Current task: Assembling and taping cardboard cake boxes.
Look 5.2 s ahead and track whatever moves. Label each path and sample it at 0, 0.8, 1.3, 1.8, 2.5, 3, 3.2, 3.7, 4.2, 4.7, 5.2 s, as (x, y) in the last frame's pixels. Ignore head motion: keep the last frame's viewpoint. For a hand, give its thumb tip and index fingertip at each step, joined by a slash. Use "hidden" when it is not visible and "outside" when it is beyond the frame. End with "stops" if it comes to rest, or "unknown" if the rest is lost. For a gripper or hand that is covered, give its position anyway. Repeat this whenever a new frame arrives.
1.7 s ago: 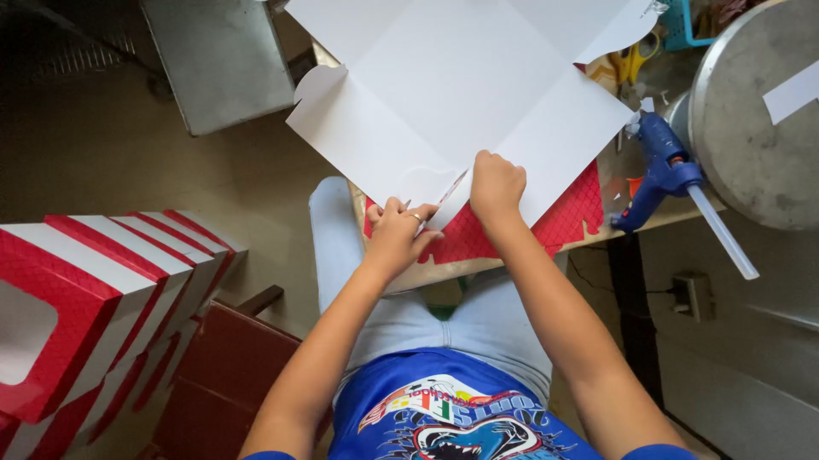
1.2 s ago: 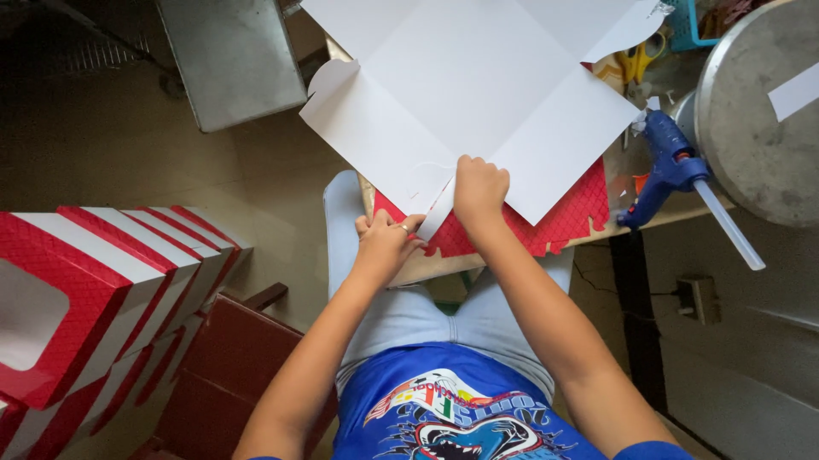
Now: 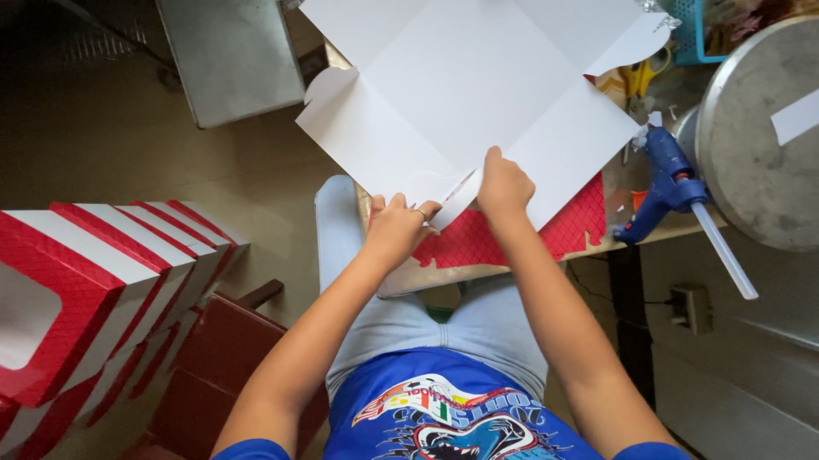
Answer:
white cardboard cake box blank: (471, 74) (471, 66) (472, 75) (476, 70) (487, 67) (480, 90) (488, 84) (498, 73) (513, 82) (492, 75) (488, 77)
roll of white tape: (456, 202) (432, 218) (462, 193) (454, 203) (456, 210) (470, 208) (470, 210) (454, 225) (472, 310) (603, 268) (606, 227)
left hand: (433, 234)/(438, 208) (410, 251)/(410, 227) (440, 226)/(441, 203) (428, 236)/(432, 214) (436, 244)/(435, 221) (449, 242)/(449, 220) (446, 243)/(449, 220) (428, 258)/(432, 237) (438, 337)/(455, 312) (478, 254)/(474, 210) (470, 259)/(476, 221)
right hand: (493, 168)/(496, 164) (462, 195)/(463, 188) (477, 168)/(490, 166) (481, 177)/(488, 177) (481, 184)/(483, 183) (487, 183)/(496, 183) (490, 184)/(496, 184) (482, 191)/(482, 194) (492, 296)/(490, 280) (591, 282)/(579, 306) (601, 247)/(581, 273)

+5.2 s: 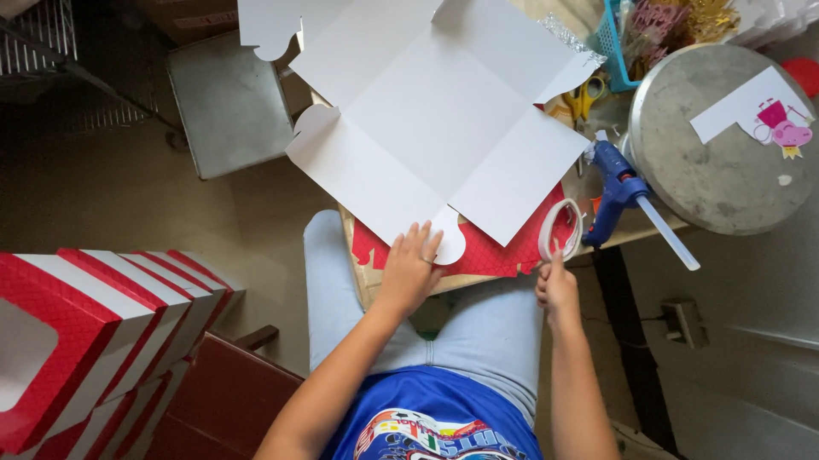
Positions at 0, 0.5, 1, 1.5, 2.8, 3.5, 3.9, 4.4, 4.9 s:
white cardboard cake box blank: (438, 107) (431, 100) (432, 98) (430, 97) (450, 88) (450, 88) (444, 97) (428, 136) (416, 137)
left hand: (437, 270)/(438, 234) (396, 219)/(356, 186) (423, 213)/(390, 164) (415, 209)/(348, 153) (305, 151)/(263, 121) (298, 166)/(280, 119) (427, 235)/(408, 196) (395, 292)/(414, 268) (398, 297)/(415, 274)
right hand: (561, 252)/(546, 277) (516, 265)/(515, 279) (474, 276)/(478, 287) (433, 245)/(440, 209) (506, 259)/(520, 231) (506, 286)/(528, 262) (506, 279)/(522, 263) (510, 259)/(508, 245) (402, 219)/(418, 180)

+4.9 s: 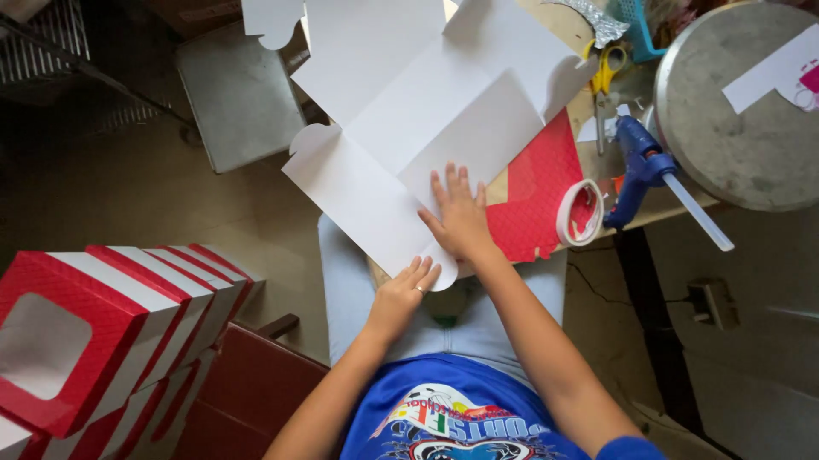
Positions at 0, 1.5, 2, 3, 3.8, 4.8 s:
white cardboard cake box blank: (435, 128) (427, 142) (412, 130) (409, 129) (414, 155) (395, 185)
roll of white tape: (580, 213) (580, 213) (580, 213) (580, 213) (580, 213) (589, 238)
left hand: (419, 291)/(435, 267) (383, 278)/(399, 256) (396, 229)/(397, 204) (434, 210)/(466, 171) (398, 297)/(429, 255) (346, 300)/(356, 291)
right hand: (421, 212)/(436, 171) (475, 215)/(472, 210) (458, 192)/(459, 191) (456, 190)/(457, 200) (432, 281)/(427, 261) (569, 226)/(573, 218)

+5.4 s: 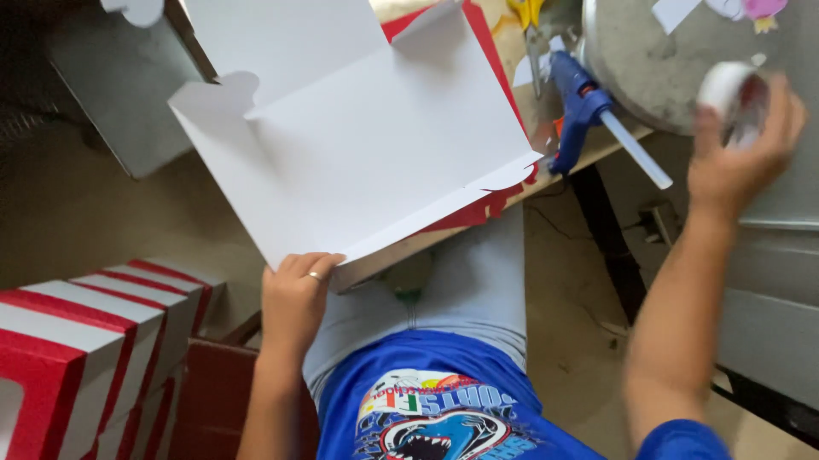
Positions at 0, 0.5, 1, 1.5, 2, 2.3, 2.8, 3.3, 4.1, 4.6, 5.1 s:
white cardboard cake box blank: (352, 141) (353, 136) (353, 164) (377, 179) (391, 176) (384, 178) (377, 190) (371, 190) stops
roll of white tape: (735, 107) (649, 58) (608, 61) hidden hidden hidden hidden hidden hidden hidden hidden
left hand: (328, 272)/(337, 260) (335, 265)/(345, 256) (310, 287)/(329, 282) (305, 315)/(237, 299) (330, 305)/(295, 286) (321, 304)/(275, 295) (286, 294)/(287, 312) (285, 299)/(300, 319) (285, 308)/(295, 319) (288, 306)/(293, 335) (343, 315)/(341, 343)
right hand: (698, 115)/(772, 79) (658, 70)/(671, 42) (465, 191)/(450, 186) (378, 299)/(351, 283) (352, 301)/(355, 293) (354, 299)/(339, 294) (327, 300)/(318, 295) (323, 300)/(334, 293) (319, 282)/(314, 275) (268, 284)/(261, 294) (276, 280)/(273, 291)

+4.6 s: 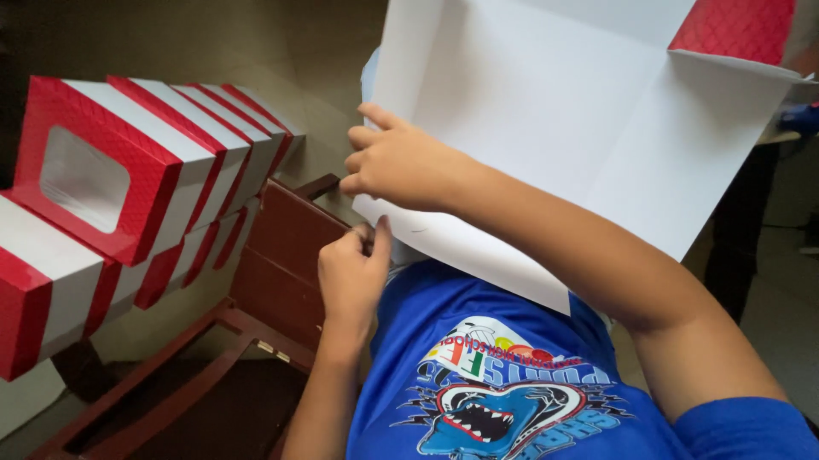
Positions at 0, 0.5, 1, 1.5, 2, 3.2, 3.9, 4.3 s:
white cardboard cake box blank: (531, 115) (530, 110) (538, 111) (541, 115) (549, 120) (542, 122) (540, 126) (534, 129)
left hand: (387, 218)/(380, 248) (442, 250)/(426, 274) (409, 233)/(393, 249) (401, 229)/(403, 240) (401, 233)/(401, 241) (401, 227)/(400, 240) (381, 203)/(372, 182) (386, 232)/(420, 221)
right hand: (372, 186)/(361, 194) (380, 185)/(373, 195) (383, 190)/(381, 198) (424, 226)/(419, 220) (425, 240)/(423, 232) (424, 239)/(418, 231) (449, 266)/(421, 215) (651, 252)/(580, 197)

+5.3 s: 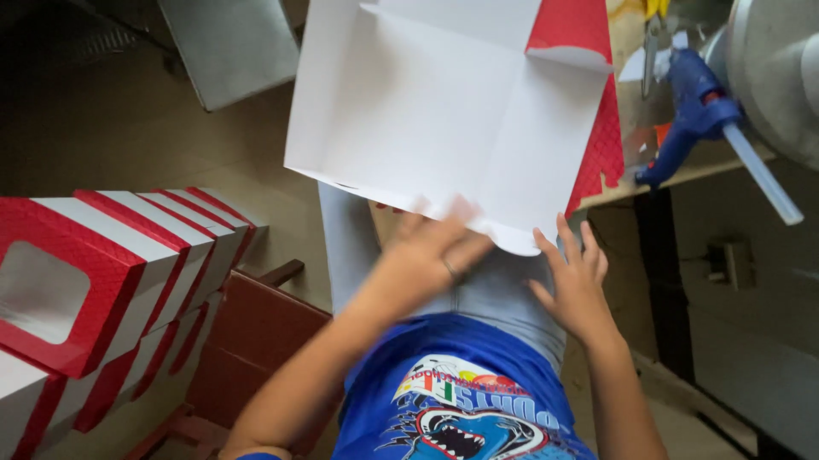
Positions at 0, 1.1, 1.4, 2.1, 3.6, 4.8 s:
white cardboard cake box blank: (429, 115) (586, 218) (586, 218) (586, 218) (413, 117) (394, 126)
left hand: (455, 262)/(483, 234) (450, 100)/(455, 76) (437, 68)/(442, 39) (403, 170)/(402, 143) (444, 197)/(439, 180) (433, 205)/(420, 209)

